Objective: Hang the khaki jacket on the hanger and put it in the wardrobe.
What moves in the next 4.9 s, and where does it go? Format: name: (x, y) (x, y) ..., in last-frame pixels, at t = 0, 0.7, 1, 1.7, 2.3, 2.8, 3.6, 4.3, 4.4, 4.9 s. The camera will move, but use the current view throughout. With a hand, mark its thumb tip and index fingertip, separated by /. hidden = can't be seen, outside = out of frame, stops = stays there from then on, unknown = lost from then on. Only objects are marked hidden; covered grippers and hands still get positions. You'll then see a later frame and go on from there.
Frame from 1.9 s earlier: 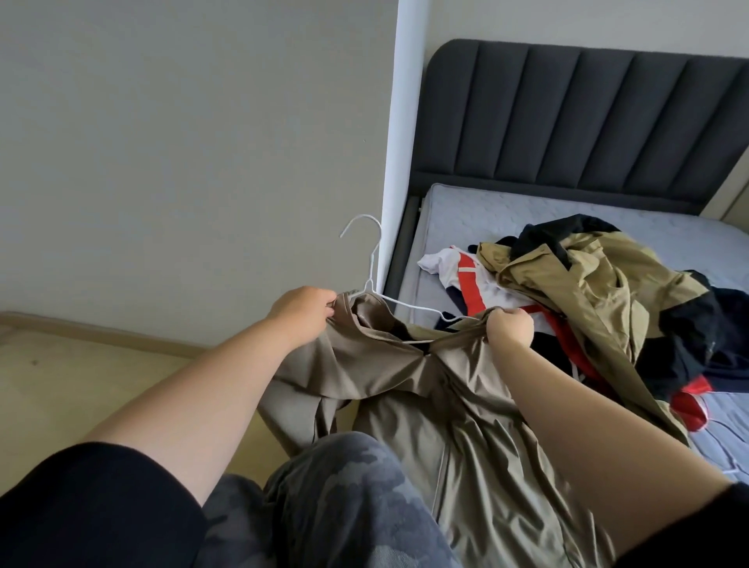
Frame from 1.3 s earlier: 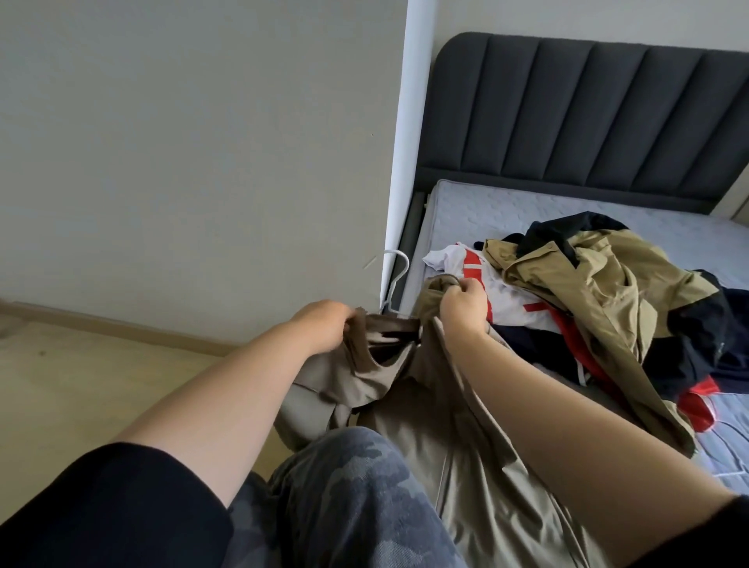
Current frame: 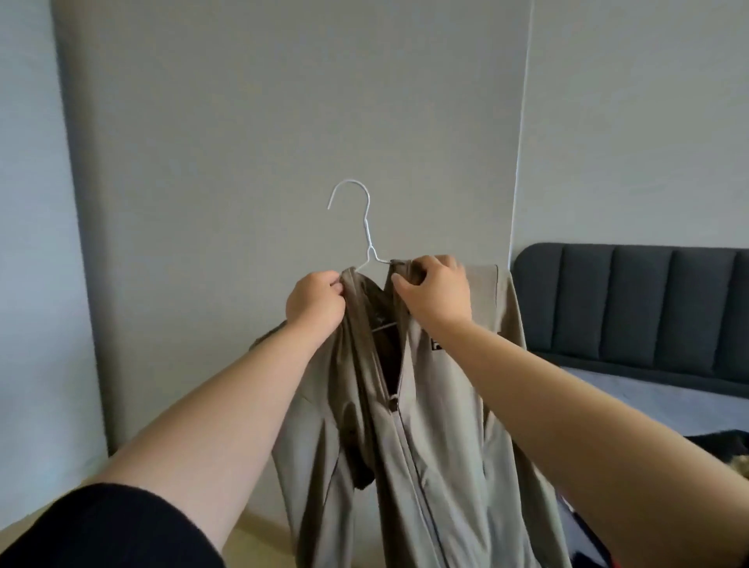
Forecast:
khaki zip-up jacket: (410, 433) (301, 442) (302, 472) (335, 476) (367, 505) (360, 520) (539, 458) outside outside outside
white wire hanger: (372, 258) (317, 261) (309, 288) (344, 284) (356, 315) (374, 322) (563, 172) (703, 488) (684, 517) (627, 554)
left hand: (331, 286)/(332, 299) (268, 277)/(273, 288) (287, 290)/(272, 290) (280, 329)/(289, 340) (299, 349)/(291, 355) (316, 347)/(320, 339) (430, 223)/(438, 233) (560, 468)/(558, 472) (551, 497)/(548, 499) outside/(562, 551)
right hand: (399, 274)/(409, 271) (350, 284)/(364, 309) (346, 311)/(352, 330) (384, 310)/(390, 325) (402, 334)/(407, 346) (421, 353)/(425, 356) (640, 236)/(635, 209) (734, 528)/(726, 502) (726, 559)/(716, 533) outside

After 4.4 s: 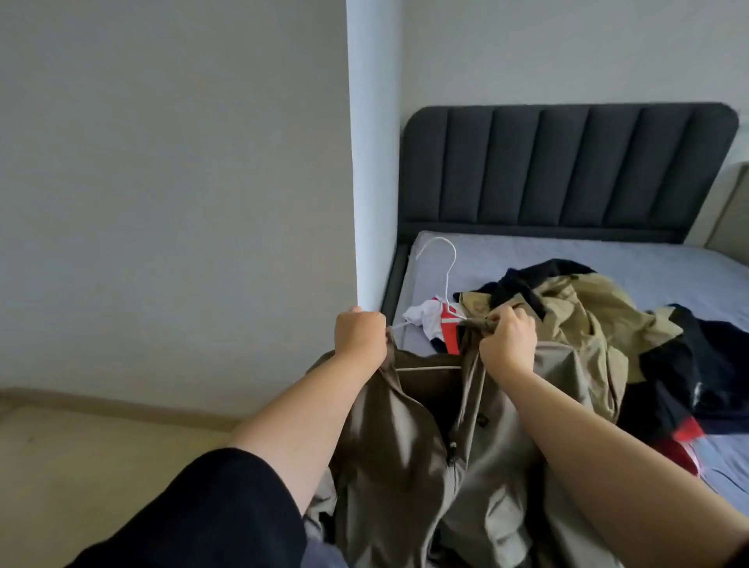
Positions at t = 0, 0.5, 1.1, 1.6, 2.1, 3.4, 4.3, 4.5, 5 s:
khaki zip-up jacket: (442, 474) (445, 489) (443, 496) (440, 495) (436, 502) (434, 495) (428, 505) (429, 508) (431, 498)
white wire hanger: (445, 308) (422, 349) (388, 368) stops
left hand: (376, 323)/(376, 326) (405, 399)/(401, 365) (419, 456)/(418, 460) (434, 463)/(427, 470) (423, 475)/(412, 476) (419, 442)/(407, 446) (414, 452)/(396, 449) (417, 451)/(397, 447) (405, 422)/(400, 427)
right hand: (498, 339)/(496, 323) (474, 379)/(478, 364) (434, 451)/(436, 448) (445, 440)/(443, 442) (447, 434)/(443, 435) (441, 412)/(436, 413) (446, 400)/(447, 403) (451, 394)/(452, 397) (452, 397)/(447, 393)

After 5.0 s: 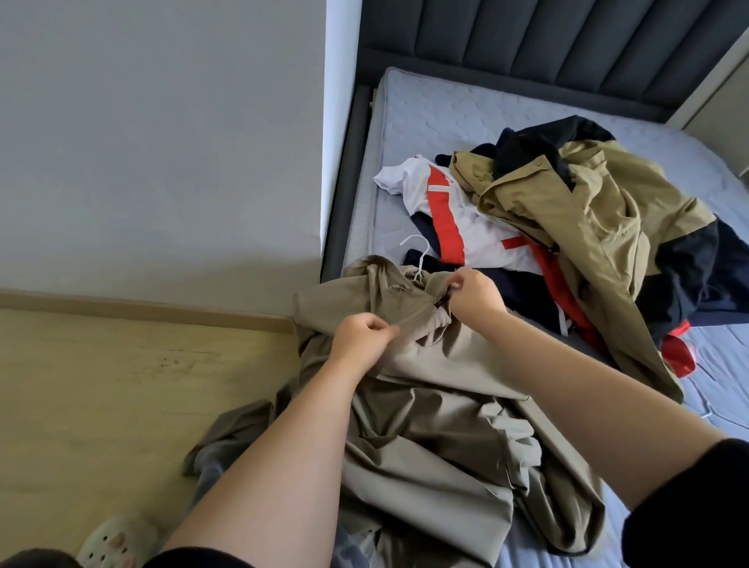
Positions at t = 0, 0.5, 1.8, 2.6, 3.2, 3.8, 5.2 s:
khaki zip-up jacket: (427, 416) (422, 402) outside hidden hidden hidden hidden
white wire hanger: (420, 272) (408, 254) hidden hidden hidden hidden hidden
left hand: (397, 326)/(392, 334) (394, 311)/(395, 305) unknown
right hand: (456, 293)/(448, 287) (418, 275)/(419, 274) unknown

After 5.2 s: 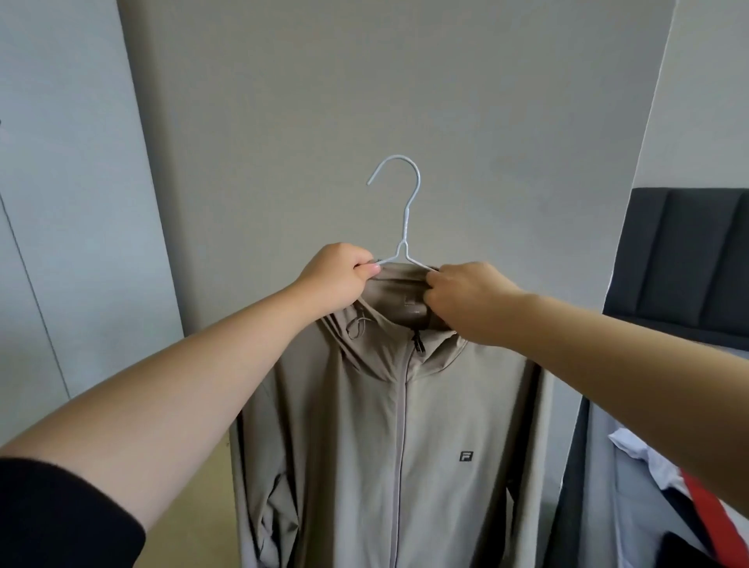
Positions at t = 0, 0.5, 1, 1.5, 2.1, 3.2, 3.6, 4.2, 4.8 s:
khaki zip-up jacket: (392, 433) (386, 436) (400, 442) (387, 442) (402, 449) (409, 449) (406, 471) (418, 462) (391, 463)
white wire hanger: (404, 249) (397, 252) (398, 262) (386, 263) (392, 278) (410, 274) (412, 302) (423, 273) (389, 245)
left hand: (371, 264)/(351, 275) (366, 266)/(348, 279) (365, 272)/(347, 283) (353, 273)/(341, 287) (363, 288)/(345, 299) (340, 310)/(353, 298) (357, 319)/(355, 315) (376, 312)/(356, 327) (329, 276)/(311, 300)
right hand: (446, 304)/(433, 310) (457, 314)/(420, 308) (437, 331)/(436, 344) (484, 303)/(449, 304) (462, 276)/(460, 290) (447, 290)/(472, 300) (449, 314)/(465, 329) (462, 291)/(468, 313) (435, 300)/(432, 326)

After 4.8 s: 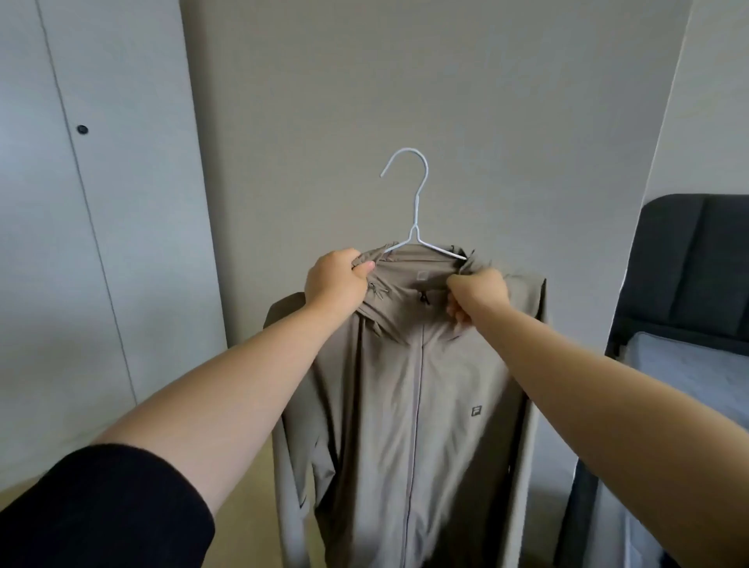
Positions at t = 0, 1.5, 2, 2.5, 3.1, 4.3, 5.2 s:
khaki zip-up jacket: (410, 416) (139, 146) outside outside outside outside outside
white wire hanger: (414, 234) (98, 80) outside outside outside outside outside
white wardrobe door with black knob: (44, 246) (44, 246) (44, 246) (44, 246) outside outside outside
left hand: (363, 260)/(348, 278) (94, 44)/(105, 48) outside outside outside (4, 105)/outside outside
right hand: (453, 284)/(450, 304) (116, 103)/(120, 120) outside outside outside (52, 121)/(58, 110) outside

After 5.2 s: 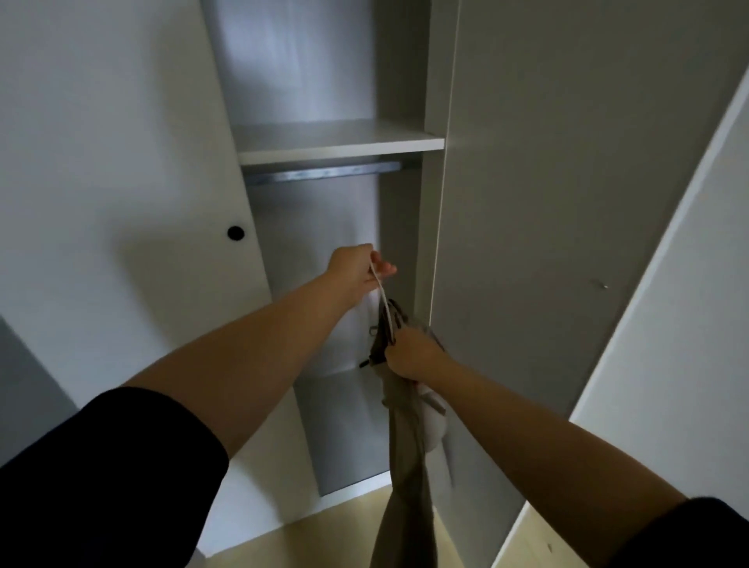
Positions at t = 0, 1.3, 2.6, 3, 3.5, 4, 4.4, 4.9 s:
khaki zip-up jacket: (407, 445) (263, 566) outside (181, 457) (169, 334) (116, 309) (120, 319) (137, 295)
white wire hanger: (387, 310) (162, 399) outside (157, 298) (111, 220) (96, 219) (87, 219) (101, 215)
white wardrobe door with black knob: (140, 234) outside outside stops
left hand: (371, 253)/(379, 259) (88, 508)/(91, 509) (93, 534)/(79, 540) (186, 338)/(181, 359) (126, 275)/(123, 281) (115, 265)/(120, 271) (117, 278)/(117, 281) (207, 304)/(193, 268)
right hand: (390, 349)/(394, 365) (220, 404)/(214, 426) (133, 460)/(109, 477) (224, 328)/(223, 334) (185, 282)/(193, 292) (165, 257)/(171, 264) (165, 282)/(170, 275) (235, 301)/(240, 270)

